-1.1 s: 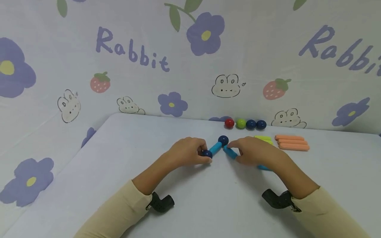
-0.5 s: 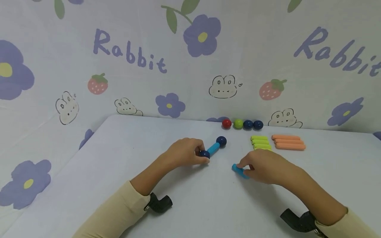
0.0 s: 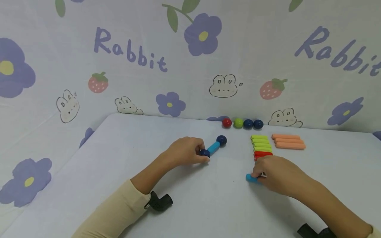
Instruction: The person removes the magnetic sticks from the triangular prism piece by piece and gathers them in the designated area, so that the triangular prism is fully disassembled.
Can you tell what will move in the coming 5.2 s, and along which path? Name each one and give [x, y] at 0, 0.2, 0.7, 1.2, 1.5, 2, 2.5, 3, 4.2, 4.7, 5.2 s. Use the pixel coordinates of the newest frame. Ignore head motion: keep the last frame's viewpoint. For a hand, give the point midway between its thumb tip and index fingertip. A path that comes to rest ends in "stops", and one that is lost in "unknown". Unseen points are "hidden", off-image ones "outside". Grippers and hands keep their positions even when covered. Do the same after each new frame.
light blue magnetic stick: [255, 179] [257, 180] [266, 173] [265, 171] stops
dark blue magnetic ball: [221, 141] [221, 141] [221, 141] [221, 141] [221, 141] [221, 141] [222, 138] [227, 141] [218, 116] [218, 119] [217, 120]
right hand: [250, 175] [254, 175] [263, 169] [261, 166] [257, 163] [230, 138] [220, 141] [222, 142] [218, 117] stops

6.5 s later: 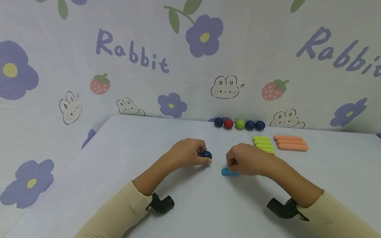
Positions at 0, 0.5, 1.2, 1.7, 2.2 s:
light blue magnetic stick: [231, 173] [261, 189] [269, 182] [269, 177] hidden
right hand: [230, 165] [256, 182] [265, 181] [265, 174] unknown

